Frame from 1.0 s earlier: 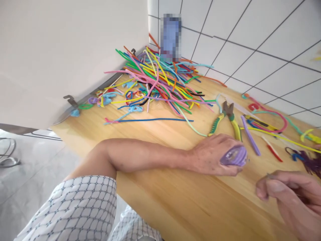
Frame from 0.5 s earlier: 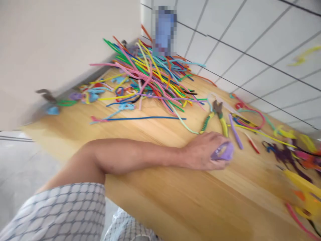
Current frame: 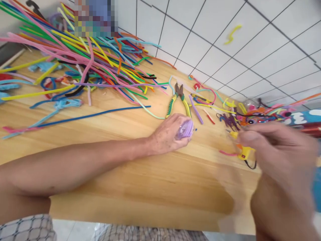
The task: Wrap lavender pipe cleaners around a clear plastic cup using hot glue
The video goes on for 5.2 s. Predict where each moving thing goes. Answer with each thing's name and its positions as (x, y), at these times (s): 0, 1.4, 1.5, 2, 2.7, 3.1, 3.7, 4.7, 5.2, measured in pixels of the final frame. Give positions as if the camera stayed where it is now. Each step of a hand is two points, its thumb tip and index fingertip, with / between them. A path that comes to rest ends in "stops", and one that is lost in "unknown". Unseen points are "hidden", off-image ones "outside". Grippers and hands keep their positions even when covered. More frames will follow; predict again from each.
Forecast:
small metal scissors: (235, 136) (203, 142) (203, 142) (205, 143) (202, 142) (202, 144) (198, 143) (190, 146) (191, 147)
right hand: (232, 128)/(236, 131) (196, 139)/(195, 142) (196, 139)/(195, 142) (196, 138)/(196, 141) (194, 139)/(194, 142) (193, 139)/(192, 142) (193, 140)/(195, 141) (181, 139)/(193, 127) (182, 139)/(193, 128)

